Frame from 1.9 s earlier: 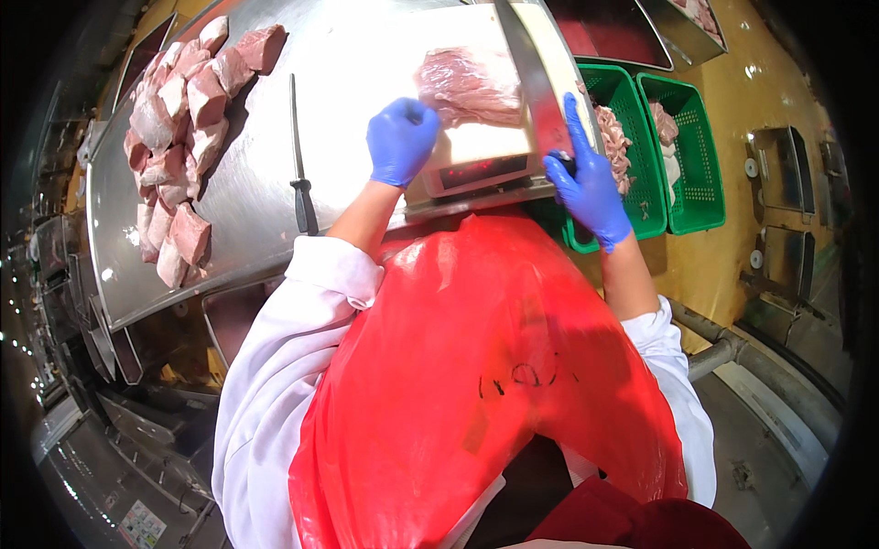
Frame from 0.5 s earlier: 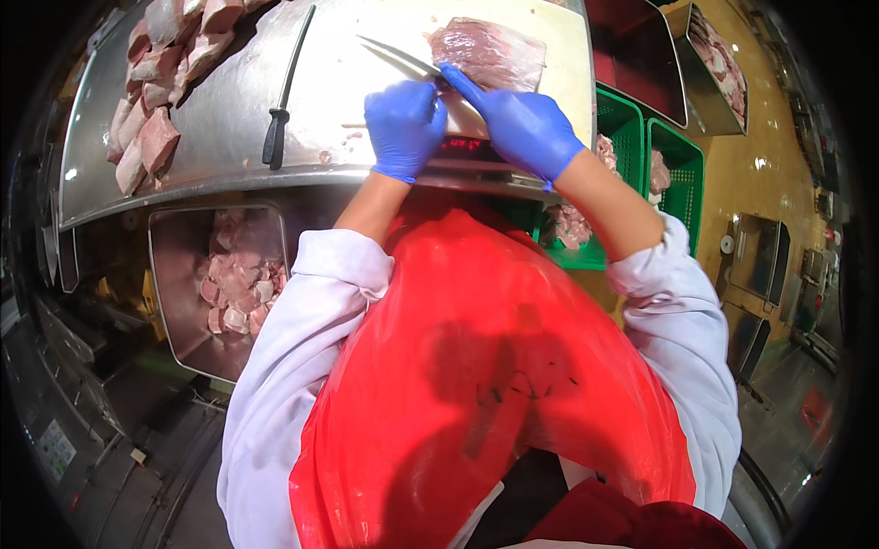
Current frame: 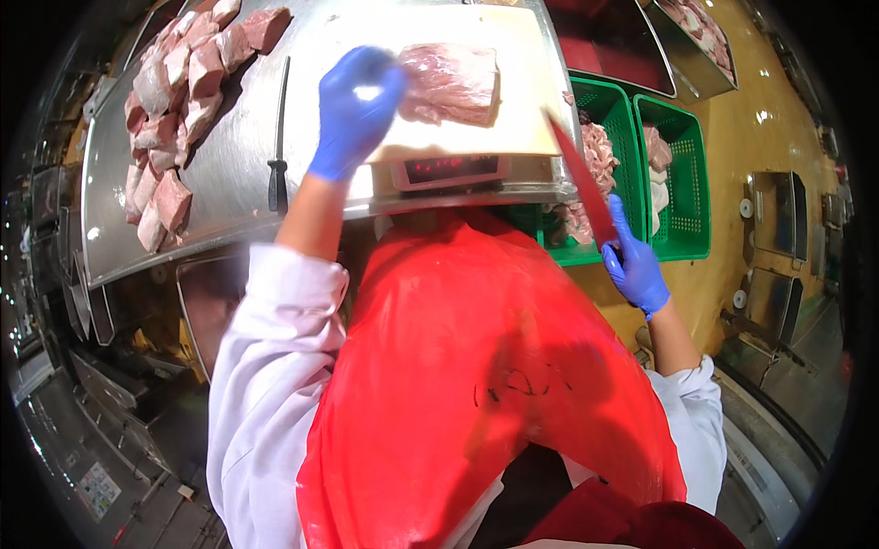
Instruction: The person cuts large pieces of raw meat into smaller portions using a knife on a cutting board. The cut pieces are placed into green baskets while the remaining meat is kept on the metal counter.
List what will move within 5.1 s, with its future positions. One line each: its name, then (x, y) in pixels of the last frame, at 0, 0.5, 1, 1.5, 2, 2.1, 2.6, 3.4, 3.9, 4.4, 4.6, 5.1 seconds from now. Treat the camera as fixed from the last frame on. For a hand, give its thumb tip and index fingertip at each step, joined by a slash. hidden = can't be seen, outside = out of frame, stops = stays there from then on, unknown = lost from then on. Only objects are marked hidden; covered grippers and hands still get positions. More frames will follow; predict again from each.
large black-handled butcher knife: (592, 203) (484, 87) (489, 40) (409, 66) (494, 162) (519, 193) (510, 86) (421, 78) (498, 150) (412, 73) (442, 136) (566, 241)
large chunk of raw pork: (448, 84) (437, 80) (437, 62) (449, 61) (449, 61) (449, 61) (470, 71) (398, 59) stops
small pork trimming: hidden hidden hidden hidden hidden hidden hidden hidden hidden hidden (415, 98) (513, 36)
left hand: (403, 78)/(403, 66) (408, 61)/(407, 59) (415, 76)/(395, 71) (404, 77)/(403, 79) (350, 53)/(351, 55) (347, 29)/(348, 29) (457, 19)/(467, 18) (324, 53)/(320, 38) (419, 90)/(406, 88) (411, 92)/(405, 92) (397, 89)/(393, 89) (492, 33)/(482, 13)
right hand: (608, 245)/(612, 196) (481, 86)/(486, 72) (478, 41)/(481, 26) (438, 119)/(426, 62) (550, 234)/(515, 169) (560, 247)/(539, 184) (486, 121)/(534, 77) (449, 144)/(437, 80) (505, 207)/(514, 144) (436, 130)/(430, 69) (477, 202)/(460, 133) (555, 278)/(590, 232)

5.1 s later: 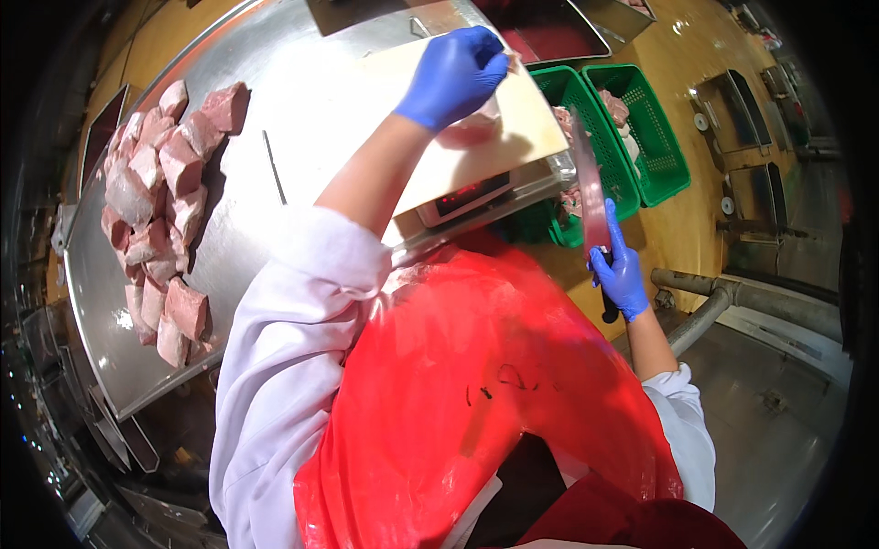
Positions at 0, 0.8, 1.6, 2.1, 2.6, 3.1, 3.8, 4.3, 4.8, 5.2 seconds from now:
large black-handled butcher knife: (593, 220) (652, 246) (578, 128) (575, 152) (638, 178) (626, 153) (422, 126) (473, 141) (437, 157) (575, 187)
large chunk of raw pork: (470, 121) (665, 58) hidden hidden hidden hidden hidden hidden hidden hidden
large chunk of raw pork: (185, 307) hidden (180, 301) (202, 299) (425, 111) (444, 112) (437, 110) stops
small pork trimming: hidden hidden hidden hidden hidden hidden hidden hidden (409, 145) (357, 150)
left hand: (496, 62)/(476, 44) outside (202, 290)/(176, 320) (189, 305)/(197, 293) (347, 130)/(351, 118) (405, 146)/(404, 122) (328, 146)/(321, 140) (408, 139)/(394, 142) (399, 148)/(393, 153) (362, 155)/(361, 160)
right hand: (596, 253)/(610, 205) (638, 265)/(665, 244) (568, 155)/(594, 107) (567, 184)/(596, 138) (627, 206)/(653, 168) (617, 183)/(639, 142) (451, 174)/(439, 118) (484, 172)/(481, 110) (490, 200)/(451, 154) (620, 211)/(590, 184)

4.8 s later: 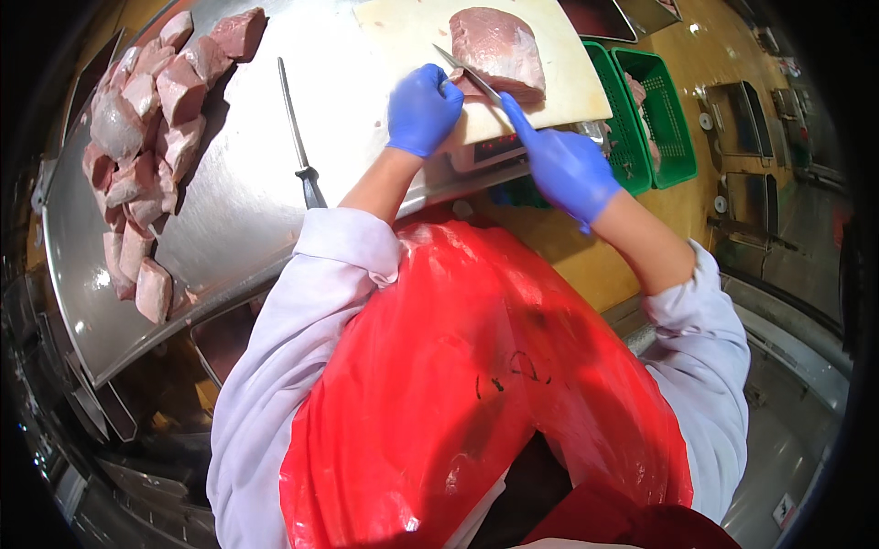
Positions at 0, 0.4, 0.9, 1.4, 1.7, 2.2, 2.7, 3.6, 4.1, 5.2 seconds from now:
large black-handled butcher knife: (494, 97) (610, 156) (661, 140) (499, 51) (579, 124) (547, 97) (608, 115) (571, 163) (495, 75) (554, 46)
large chunk of raw pork: (497, 55) (497, 55) (503, 49) (525, 53) (525, 53) (525, 53) (525, 53) (525, 53) (525, 53) (508, 53)
small pork trimming: (460, 82) (409, 75) hidden hidden hidden hidden hidden hidden hidden hidden
thin slice of pork: hidden hidden hidden hidden (504, 79) (494, 86) (475, 105) (470, 98) (466, 96) hidden
left hand: (450, 83)/(440, 88) (414, 80)/(411, 86) (523, 73)/(475, 17) (405, 67)/(348, 56) (429, 104)/(391, 95) (506, 114)/(508, 112) (460, 119)/(459, 121) (447, 100)/(440, 98) (438, 95)/(430, 92) (475, 42)/(462, 34)
right hand: (543, 149)/(511, 96) (647, 186)/(626, 155) (649, 165)/(669, 137) (537, 97)/(523, 52) (620, 149)/(591, 120) (592, 123)/(567, 92) (655, 134)/(626, 111) (613, 226)/(592, 165) (548, 139)/(516, 84) (551, 52)/(545, 39)

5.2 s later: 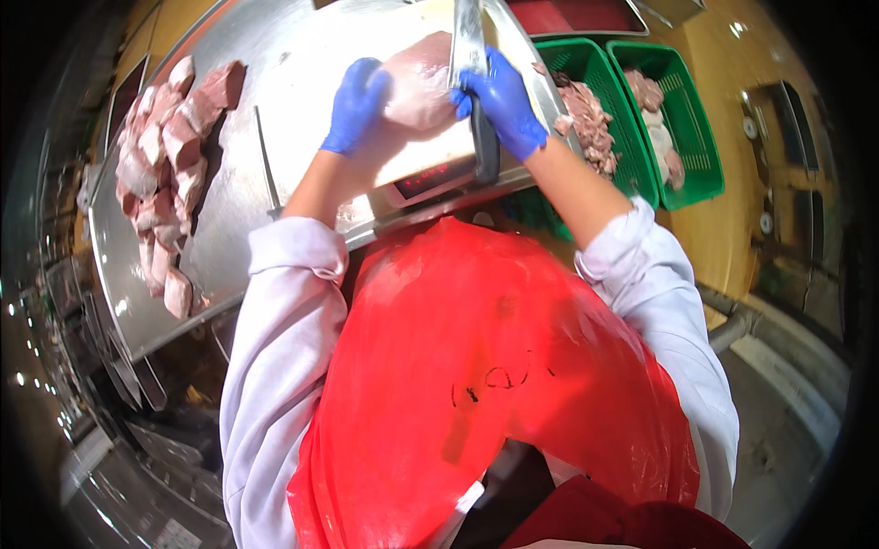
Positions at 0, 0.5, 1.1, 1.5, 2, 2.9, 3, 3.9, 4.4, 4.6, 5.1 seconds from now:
large black-handled butcher knife: (470, 62) (457, 16) (454, 121) (536, 101) (428, 109) (663, 132) (661, 133) (460, 148) (439, 84) (401, 71) (498, 214)
large chunk of raw pork: (419, 82) (437, 78) (450, 74) stops
strip of pork trimming: hidden hidden hidden hidden (416, 114) (563, 53) (576, 67) hidden hidden hidden hidden
left hand: (386, 78)/(380, 70) (408, 105)/(388, 108) (392, 117)/(389, 120) (412, 104)/(400, 115) (402, 117)/(395, 127) (455, 4)/outside outside (297, 34)/(291, 30) (403, 88)/(399, 91) (406, 90)/(402, 92) (341, 61)/(340, 66)
right hand: (463, 71)/(462, 56) (452, 28)/(447, 1) (520, 169)/(472, 117) (554, 134)/(534, 68) (498, 136)/(436, 99) (659, 177)/(678, 126) (655, 179)/(675, 128) (494, 213)/(470, 152) (459, 137)/(453, 72) (434, 130)/(416, 72) (538, 285)/(518, 216)

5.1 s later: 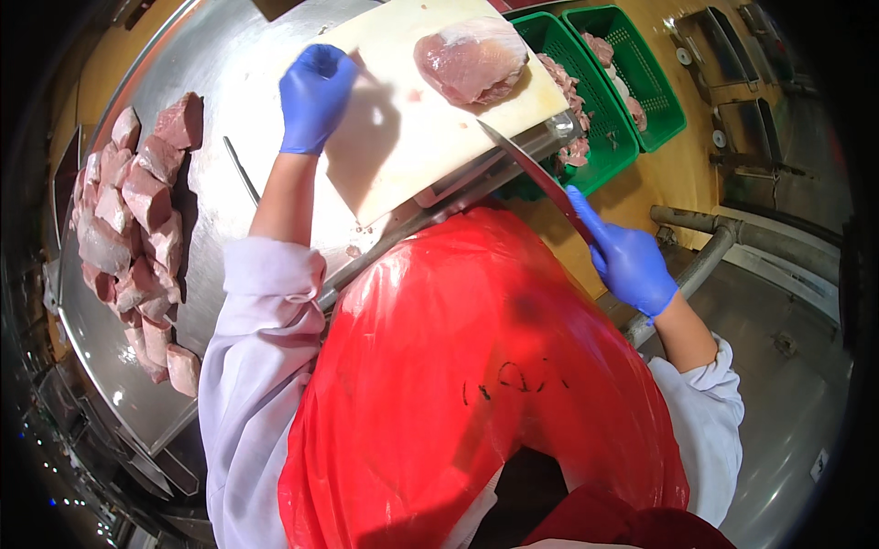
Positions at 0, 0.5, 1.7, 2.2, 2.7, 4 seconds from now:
large black-handled butcher knife: (552, 189) (587, 127) (569, 64) (646, 52) (653, 117) (670, 162)
large chunk of raw pork: (471, 62) (471, 62) (471, 62) (596, 44) hidden hidden
large chunk of raw pork: (180, 121) (180, 121) (180, 121) (180, 121) (171, 126) (348, 51)
left hand: (350, 58)/(345, 65) outside (364, 10)/(377, 20) (557, 16)/(570, 31) (218, 92)/(196, 92) (313, 86)/(289, 45)
right hand: (600, 245)/(577, 187) (572, 172)/(608, 122) (551, 72)/(560, 64) (638, 46)/(640, 51) (647, 112)/(650, 100) (655, 170)/(664, 153)

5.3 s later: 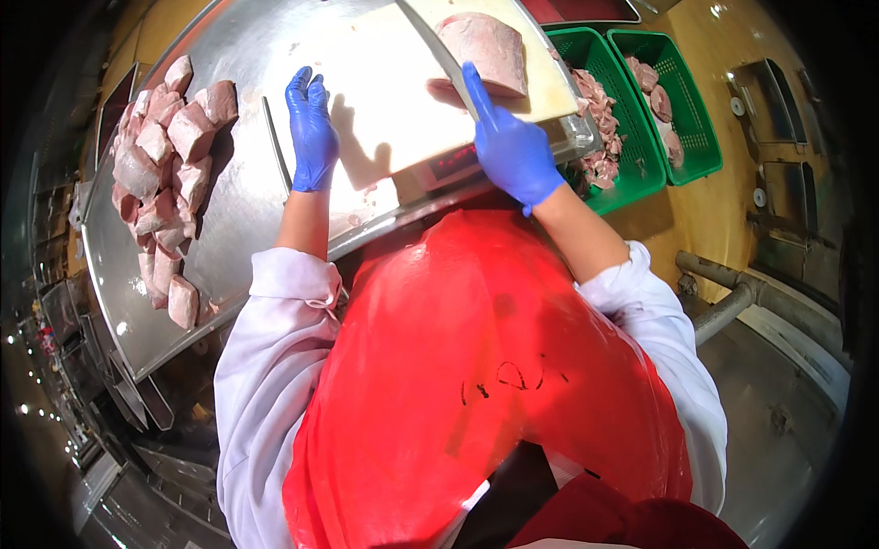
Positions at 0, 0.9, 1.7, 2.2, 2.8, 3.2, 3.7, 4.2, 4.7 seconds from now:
large black-handled butcher knife: (457, 80) (437, 67) (446, 87) (578, 188) (590, 142) (435, 77) (579, 143) (456, 97) (584, 167)
left hand: (315, 86)/(308, 70) (424, 77)/(416, 81) (392, 85)/(385, 87) outside (425, 39)/outside (294, 74)/(250, 66) (440, 87)/(420, 82) (447, 109)/(443, 109) (381, 64)/(385, 55)
right hand: (485, 127)/(470, 71) (477, 124)/(453, 65) (506, 136)/(460, 88) (595, 235)/(600, 185) (586, 180)/(606, 132) (493, 116)/(452, 77) (615, 179)/(589, 128) (525, 133)/(470, 96) (621, 202)/(595, 161)

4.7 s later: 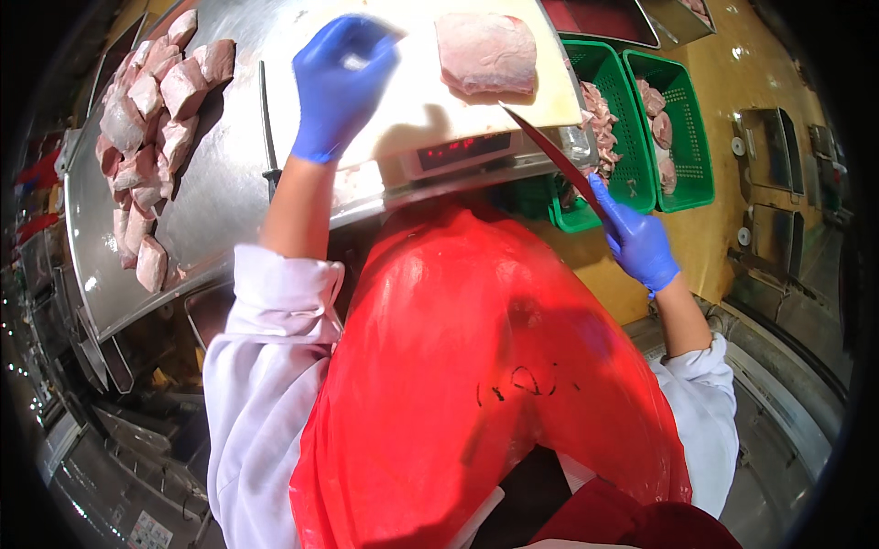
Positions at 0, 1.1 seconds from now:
large black-handled butcher knife: (578, 180) (502, 151)
left hand: (385, 42)/(392, 32) (293, 38)/(254, 28)
right hand: (611, 220)/(591, 175) (535, 208)/(514, 150)

